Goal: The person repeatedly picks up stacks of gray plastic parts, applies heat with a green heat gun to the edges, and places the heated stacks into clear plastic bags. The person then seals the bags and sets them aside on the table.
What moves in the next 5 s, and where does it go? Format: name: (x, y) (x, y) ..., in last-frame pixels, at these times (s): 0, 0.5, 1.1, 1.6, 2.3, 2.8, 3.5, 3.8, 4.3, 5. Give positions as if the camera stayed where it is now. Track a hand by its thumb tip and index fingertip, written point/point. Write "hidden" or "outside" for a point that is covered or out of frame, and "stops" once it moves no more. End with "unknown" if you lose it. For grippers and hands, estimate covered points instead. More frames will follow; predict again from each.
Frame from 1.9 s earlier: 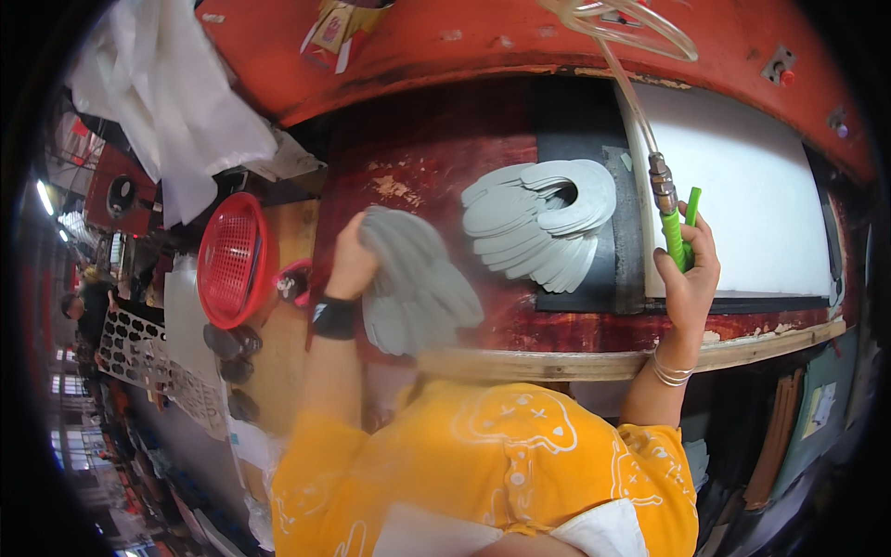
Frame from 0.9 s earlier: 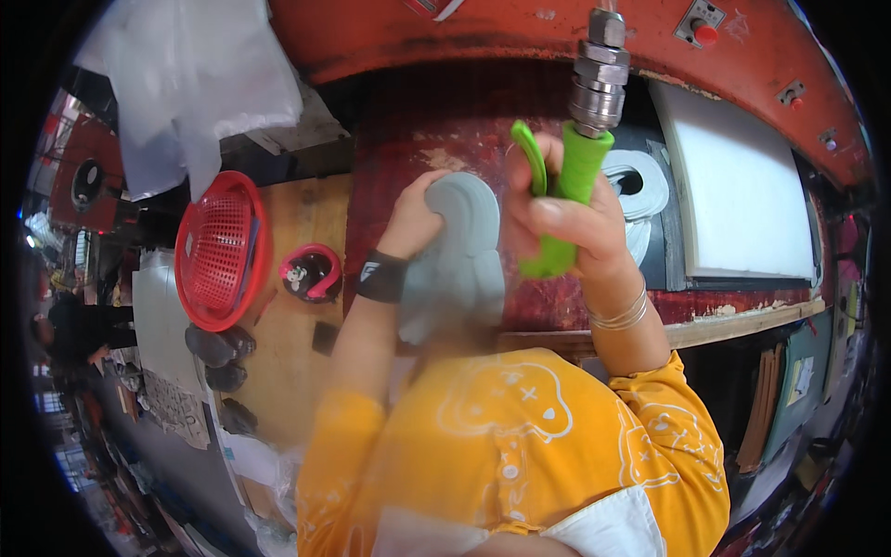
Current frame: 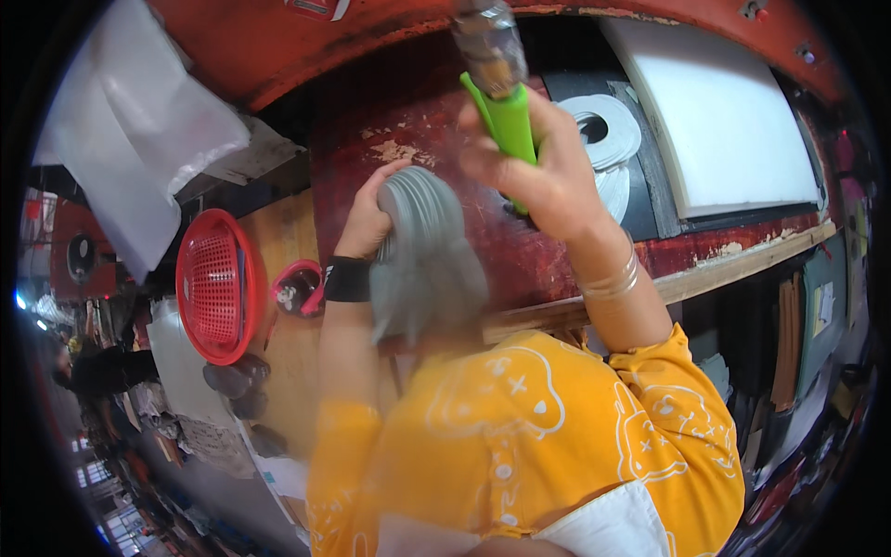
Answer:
green air gun: (515, 146) (383, 216) (461, 52) (484, 159) (452, 78) (477, 111) (610, 130) (620, 121) (505, 81) (331, 188)
stack of gray U-shaped parts: (425, 255) (385, 241) (334, 243) (307, 223) (297, 225) (269, 220) (250, 248) (236, 197) (280, 216) (339, 259)
left hand: (410, 202)/(409, 172) (373, 207)/(338, 168) (270, 278)/(293, 197) (250, 290)/(268, 177) (197, 295)/(243, 160) (170, 278)/(193, 160) (148, 250)/(142, 188) (143, 307)/(177, 159) (197, 298)/(262, 130) (250, 302)/(371, 265)
right hand: (469, 172)/(464, 137) (375, 240)/(382, 165) (376, 90)/(365, 7) (350, 157)/(373, 85) (320, 136)/(341, 38) (332, 196)/(356, 74) (479, 120)/outside (392, 64)/outside (261, 128)/outside (334, 236)/(282, 170)

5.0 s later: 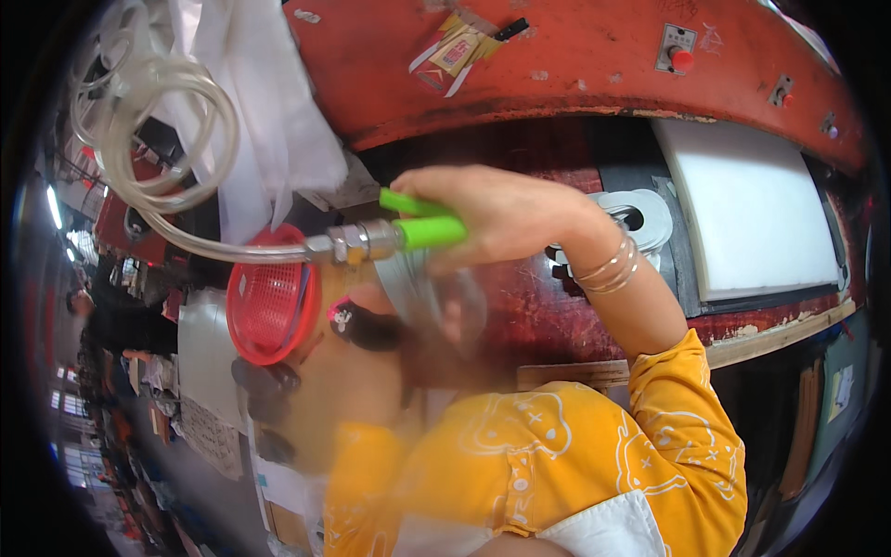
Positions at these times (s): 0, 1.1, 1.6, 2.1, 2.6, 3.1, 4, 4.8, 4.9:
green air gun: (439, 230) (603, 187) (534, 188) (592, 227) (620, 223) (603, 231) (628, 230) (485, 183) (469, 174)
stack of gray U-shaped parts: (425, 285) (430, 281) (432, 268) (387, 246) (359, 299) (352, 286) (354, 284) (416, 263) (424, 293)
left hand: (337, 301)/(451, 295) (413, 252)/(397, 215) (409, 246)/(405, 220) (341, 235)/(349, 209) (321, 240)/(326, 220) (344, 228)/(331, 212) (335, 225)/(330, 201) (402, 285)/(403, 224) (368, 323)/(425, 253)
right hand: (434, 264)/(403, 206) (567, 159)/(510, 107) (443, 195)/(463, 151) (500, 219)/(522, 183) (557, 260)/(568, 181) (524, 271)/(545, 193) (567, 216)/(587, 162) (433, 243)/(418, 175) (426, 233)/(411, 173)

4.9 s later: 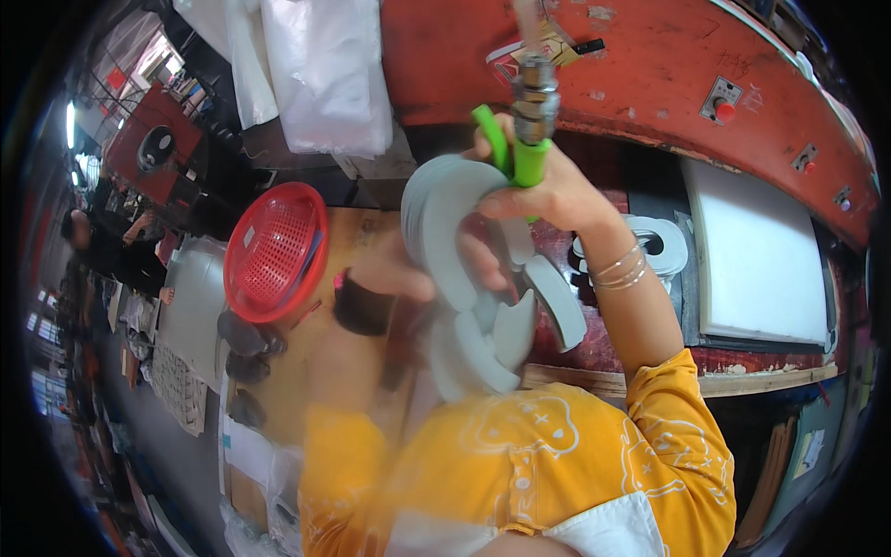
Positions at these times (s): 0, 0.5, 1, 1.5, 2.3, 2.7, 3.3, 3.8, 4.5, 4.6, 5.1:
green air gun: (526, 167) (626, 171) (634, 193) (467, 191) stops
stack of gray U-shaped parts: (476, 265) (396, 189) (427, 225) (471, 282) (462, 282) (478, 306) (468, 312) (464, 314) (460, 315) (460, 316) (457, 308)
left hand: (423, 281)/(483, 228) (325, 226)/(387, 133) (360, 248)/(441, 162) (386, 277)/(479, 295) (462, 270)/(469, 232) (442, 284)/(433, 256) (441, 320)/(434, 288) (441, 326)/(433, 311) (408, 307)/(405, 297) (412, 299)/(411, 286) (420, 307)/(422, 302)
right hand: (488, 209)/(483, 150) (604, 135)/(604, 124) (586, 188)/(598, 167) (495, 288)/(467, 178) (499, 237)/(501, 196) (525, 271)/(530, 234) (508, 281)/(489, 260) (503, 290)/(489, 273) (498, 280)/(485, 265) (500, 280)/(485, 265) (508, 300)/(491, 282)

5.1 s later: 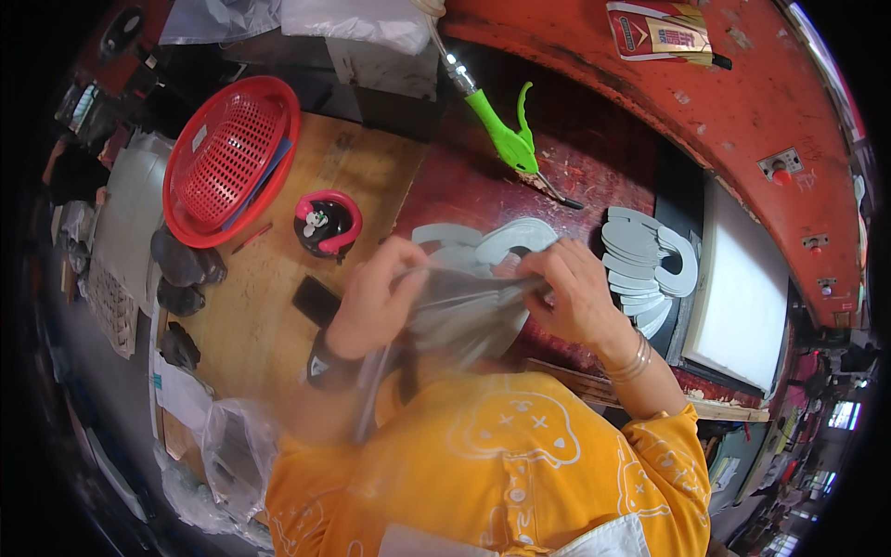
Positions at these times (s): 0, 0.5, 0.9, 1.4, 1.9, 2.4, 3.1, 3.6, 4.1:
stack of gray U-shaped parts: (471, 288) (471, 292) (473, 297) (489, 294) (495, 295) (481, 296) (494, 292) (500, 310) (510, 252)
left hand: (422, 277)/(423, 270) (411, 276)/(414, 263) (463, 239)/(461, 236) (464, 235)/(463, 234) (461, 256)/(468, 248) (457, 269)/(466, 245) (478, 281)/(460, 236) (484, 315)/(481, 270) (494, 267)/(489, 194)
right hand: (532, 290)/(526, 269) (516, 254)/(502, 228) (518, 260)/(509, 237) (534, 315)/(529, 307) (554, 344)/(556, 334) (522, 250)/(509, 232) (537, 257)/(541, 204) (538, 285)/(564, 238) (524, 275)/(547, 207)

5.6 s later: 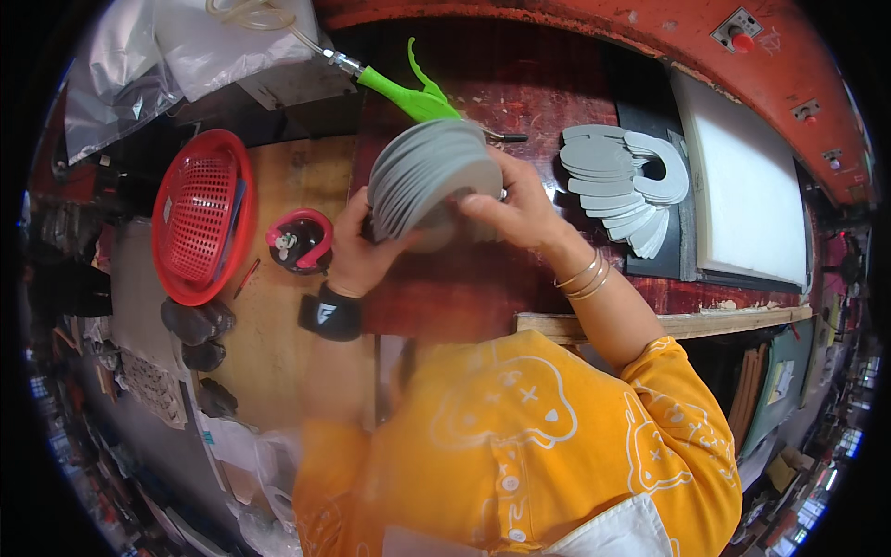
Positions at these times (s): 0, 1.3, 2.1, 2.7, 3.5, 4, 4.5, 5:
stack of gray U-shaped parts: (434, 181) (399, 224) (411, 189) (422, 208) (346, 275) (324, 458) (292, 486) (297, 472)
left hand: (416, 229)/(395, 194) (364, 195)/(374, 166) (385, 186)/(374, 163) (434, 261)/(406, 199) (379, 303)/(351, 271) (353, 465)/(335, 452) (308, 488)/(301, 472) (328, 464)/(327, 457)
right hand: (457, 205)/(454, 168) (467, 238)/(446, 225) (453, 250)/(460, 161) (441, 223)/(453, 166) (375, 244)/(373, 228) (319, 450)/(317, 429) (283, 481)/(290, 472) (283, 458)/(280, 454)

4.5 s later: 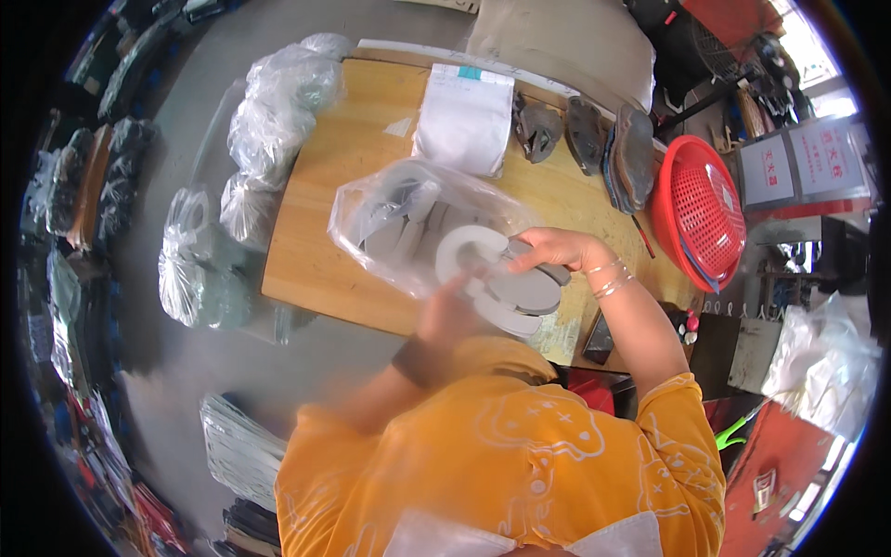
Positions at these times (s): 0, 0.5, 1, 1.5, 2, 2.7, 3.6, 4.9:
green air gun: (724, 439) (724, 439) (724, 439) (724, 439) (724, 439) (724, 439) (724, 439) (729, 506)
stack of gray U-shaped parts: (497, 276) (460, 240) (452, 243) (442, 245) (457, 246) hidden hidden hidden
stack of gray U-shaped parts: (656, 524) (656, 524) (656, 524) (656, 524) (656, 524) (656, 524) (682, 538) (665, 451)
clear plastic bag of gray parts: (418, 226) (420, 235) (421, 232) (422, 230) (453, 236) hidden hidden hidden
left hand: (463, 274)/(478, 263) (462, 286)/(468, 283) (472, 292)/(481, 293) (439, 293)/(404, 275) (457, 319)/(447, 279) (678, 489)/(683, 493) (679, 522)/(695, 519) (687, 440)/(689, 437)
right hand: (512, 267)/(491, 256) (474, 219)/(462, 200) (460, 212)/(455, 183) (473, 227)/(471, 200) (521, 321)/(510, 288) (626, 545)/(627, 552) (672, 537)/(685, 544) (735, 503)/(745, 489)

